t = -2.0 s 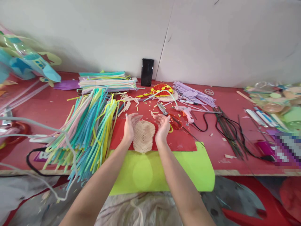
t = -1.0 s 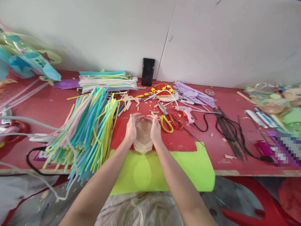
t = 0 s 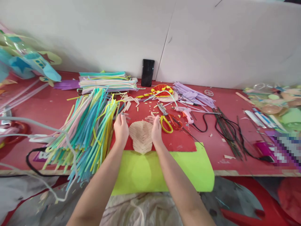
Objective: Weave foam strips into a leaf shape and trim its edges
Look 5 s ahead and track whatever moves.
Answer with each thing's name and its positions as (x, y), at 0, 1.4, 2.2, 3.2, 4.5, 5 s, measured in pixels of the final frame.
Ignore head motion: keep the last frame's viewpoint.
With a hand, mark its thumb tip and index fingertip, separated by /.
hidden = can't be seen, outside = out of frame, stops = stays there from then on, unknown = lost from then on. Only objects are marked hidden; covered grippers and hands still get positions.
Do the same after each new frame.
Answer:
woven leaf-shaped piece: (142, 136) (143, 119) (148, 114) (155, 112) (145, 118) (158, 95)
yellow-handled scissors: (165, 122) (165, 122) (165, 122) (165, 122) (165, 122) (170, 118)
left hand: (123, 114)/(129, 116) (135, 116)/(136, 117) (140, 119)/(140, 114) (142, 119)/(137, 110) (141, 118)/(141, 115) (148, 89)/(155, 90)
right hand: (159, 116)/(149, 118) (159, 114)/(158, 110) (166, 113)/(154, 109) (170, 113)/(165, 108) (170, 113)/(166, 110) (169, 123)/(175, 118)

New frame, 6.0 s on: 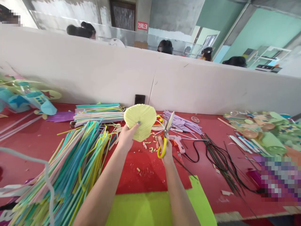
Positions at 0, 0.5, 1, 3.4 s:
woven leaf-shaped piece: (140, 121) (142, 121) (145, 122) (149, 126)
yellow-handled scissors: (165, 137) hidden hidden (166, 149)
left hand: (140, 124)/(139, 121) (142, 122)/(140, 120) (146, 124)/(143, 122) (150, 128)/(147, 125)

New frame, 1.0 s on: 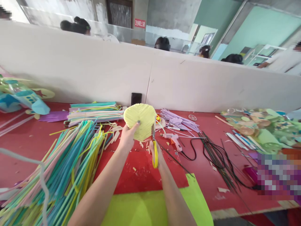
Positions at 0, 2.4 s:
woven leaf-shaped piece: (140, 121) (144, 125)
left hand: (140, 122)/(138, 120) (145, 126)/(142, 123)

